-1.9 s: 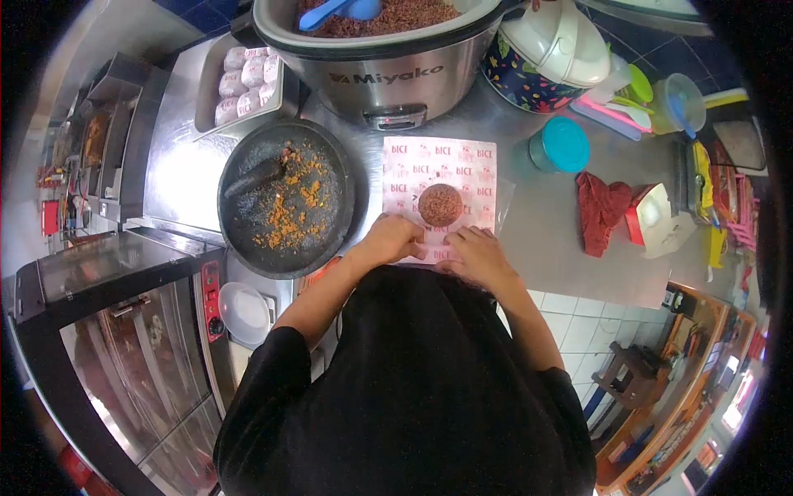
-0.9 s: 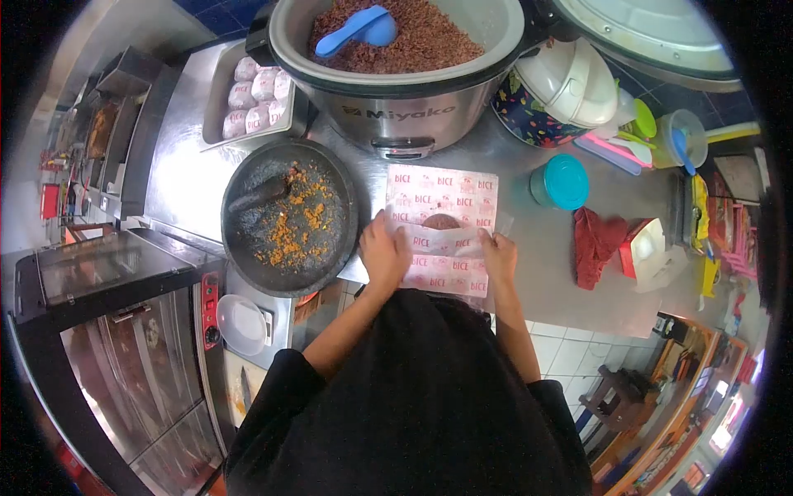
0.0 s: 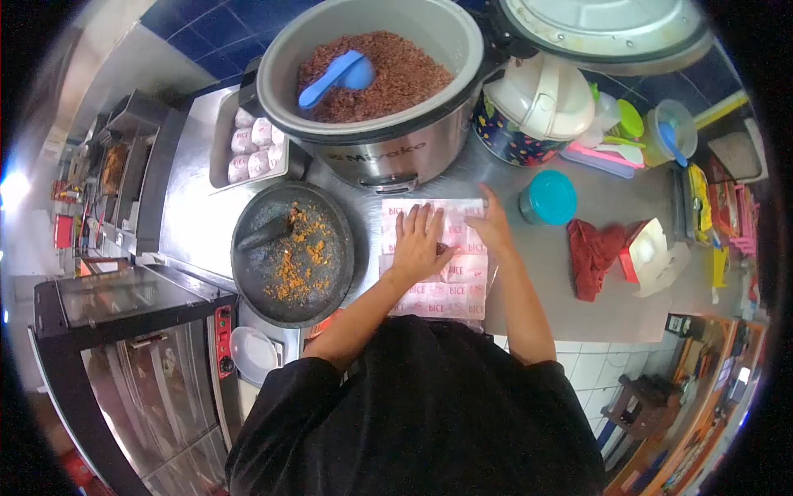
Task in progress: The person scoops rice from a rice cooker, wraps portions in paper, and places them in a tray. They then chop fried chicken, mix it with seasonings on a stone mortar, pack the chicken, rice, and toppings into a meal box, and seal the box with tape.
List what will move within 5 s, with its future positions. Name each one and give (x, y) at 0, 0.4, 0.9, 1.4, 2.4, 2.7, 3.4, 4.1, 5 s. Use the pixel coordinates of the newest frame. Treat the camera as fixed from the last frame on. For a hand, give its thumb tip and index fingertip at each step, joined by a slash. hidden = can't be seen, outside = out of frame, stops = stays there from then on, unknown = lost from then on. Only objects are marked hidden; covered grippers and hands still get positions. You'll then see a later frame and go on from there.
pink printed rice wrapper with rice portion: (437, 233) (439, 249) (433, 258) (431, 260) (435, 256) (434, 255) (436, 253) (433, 270) (240, 109)
left hand: (454, 248)/(440, 210) (426, 236)/(428, 231) (422, 280)/(428, 268) (401, 275)/(404, 268) (413, 261)/(409, 254) (415, 257)/(414, 243) (418, 262)/(419, 249) (406, 286)/(413, 270) (244, 102)/(246, 115)
right hand: (468, 216)/(479, 189) (463, 268)/(461, 253) (477, 265)/(488, 249) (470, 277)/(465, 269) (459, 256)/(461, 251) (459, 254)/(461, 246) (451, 273)/(456, 252) (447, 244)/(430, 253) (372, 231)/(389, 207)

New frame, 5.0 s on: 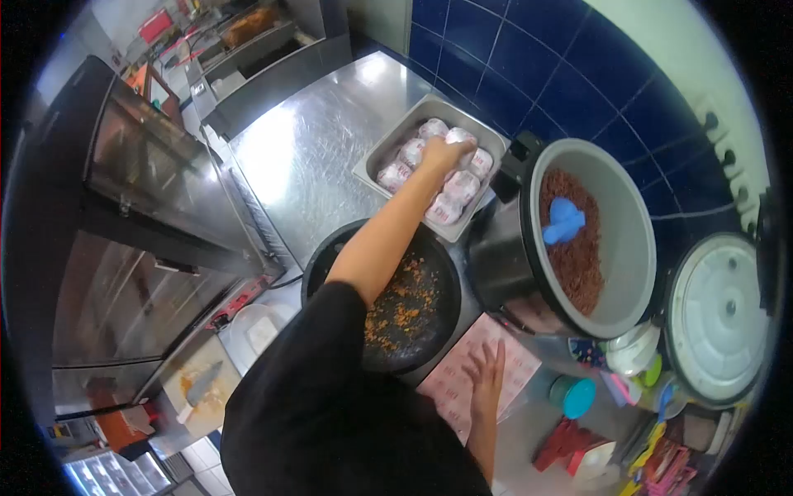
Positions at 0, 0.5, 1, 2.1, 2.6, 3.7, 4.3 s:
pink printed rice wrapper with rice portion: (460, 140) (484, 158) (478, 153) hidden hidden hidden hidden
blue plastic rice scoop: (564, 221) (564, 221) (564, 221) (589, 282) (608, 267) (588, 302) (603, 266)
left hand: (475, 144)/(453, 146) (497, 150)/(469, 147) (469, 119)/(458, 111) (594, 270)/(589, 263) (603, 253)/(619, 246) (586, 285)/(577, 280) (596, 249)/(582, 247)
right hand: (492, 361)/(501, 341) (485, 384)/(495, 374) (511, 396)/(517, 386) (530, 394)/(532, 384) (534, 392)/(532, 383) (522, 382)/(522, 372) (537, 398)/(531, 390)

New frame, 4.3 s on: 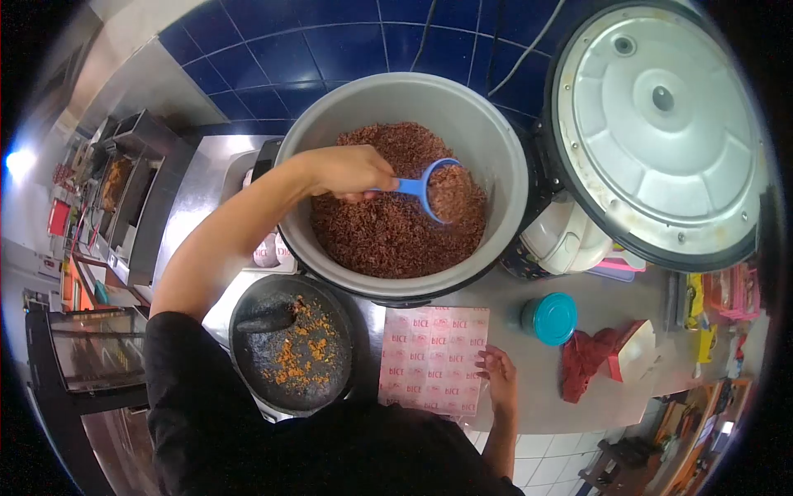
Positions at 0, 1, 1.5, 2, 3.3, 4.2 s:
blue plastic rice scoop: (439, 190) (378, 223) (416, 351) (432, 359) hidden hidden
left hand: (396, 186)/(378, 199) (309, 260)/(322, 275) (395, 387)/(398, 382) (417, 410)/(424, 390) (377, 310)/(344, 262) (401, 413)/(404, 403)
right hand: (489, 355)/(486, 347) (472, 385)/(501, 376) (461, 386)/(468, 389) (468, 384)/(475, 393) (434, 422)/(428, 412) (437, 418)/(434, 402)

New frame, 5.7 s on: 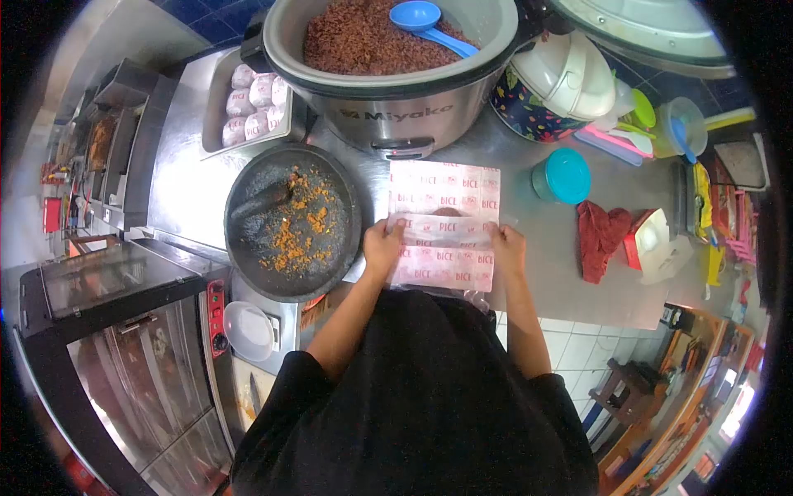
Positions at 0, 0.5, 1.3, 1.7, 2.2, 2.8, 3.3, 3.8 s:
pink printed rice wrapper with rice portion: (444, 221) (445, 218) (445, 198) (451, 214) (445, 224) (444, 228) (445, 227) (446, 219)
left hand: (403, 222)/(401, 230) (469, 225)/(456, 186) (466, 211)/(458, 172) (442, 199)/(448, 193) (440, 247)/(447, 237) (415, 243)/(421, 233) (422, 237)/(422, 229) (426, 216)/(429, 202)
right hand: (489, 225)/(492, 238) (489, 225)/(493, 237) (485, 189)/(492, 157) (451, 259)/(449, 243) (492, 235)/(504, 219) (477, 248)/(471, 237) (478, 241)/(472, 233) (471, 215)/(475, 206)

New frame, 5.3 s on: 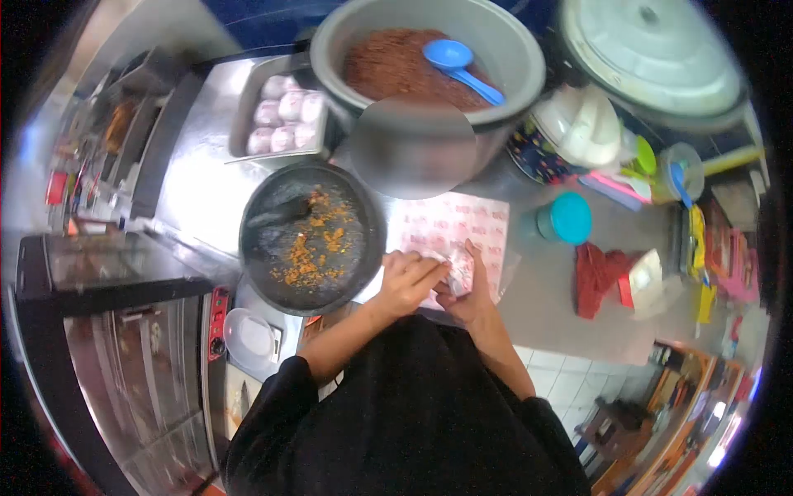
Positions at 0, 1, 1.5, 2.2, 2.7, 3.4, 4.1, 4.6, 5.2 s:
pink printed rice wrapper with rice portion: (456, 269) (314, 96) (313, 105) hidden hidden hidden hidden hidden hidden
blue plastic rice scoop: (457, 64) (457, 64) (457, 64) (477, 84) (458, 63) (429, 55) (393, 54) (435, 118) (425, 113)
left hand: (434, 284)/(443, 265) (318, 85)/(303, 98) (313, 92)/(304, 106) (475, 37)/(497, 38) (481, 53)/(492, 39) (436, 42)/(426, 30) (381, 40)/(377, 35) (418, 73)/(406, 74) (410, 86)/(423, 78)
right hand: (471, 246)/(448, 254) (443, 232)/(449, 222) (445, 237)/(449, 227) (495, 237)/(489, 228) (530, 255)/(523, 248) (497, 245)/(496, 235) (509, 248)/(506, 238) (496, 241)/(495, 231) (505, 241)/(503, 229)

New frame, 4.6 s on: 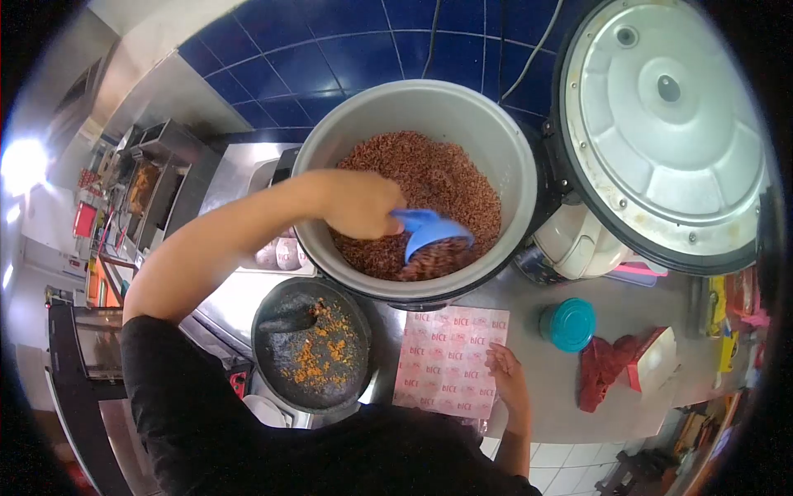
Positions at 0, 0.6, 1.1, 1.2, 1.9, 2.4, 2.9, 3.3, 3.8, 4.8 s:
blue plastic rice scoop: (431, 232) (423, 219) (403, 176) (405, 187) (392, 175) (384, 184) (435, 233) (436, 176) (453, 255) (399, 282)
left hand: (389, 225)/(380, 221) (390, 225)/(407, 207) (371, 181)/(368, 179) (373, 195)/(369, 195) (357, 199)/(388, 154) (380, 197)/(381, 179) (418, 257)/(466, 224) (407, 171)/(419, 148) (427, 260)/(464, 237) (404, 287)/(411, 268)
right hand: (488, 358)/(491, 346) (498, 356)/(499, 342) (494, 362)/(498, 346) (493, 355)/(503, 333) (451, 346)/(524, 299) (441, 346)/(516, 302) (443, 354)/(514, 293) (447, 350)/(526, 295) (447, 349)/(523, 293) (460, 348)/(517, 290)

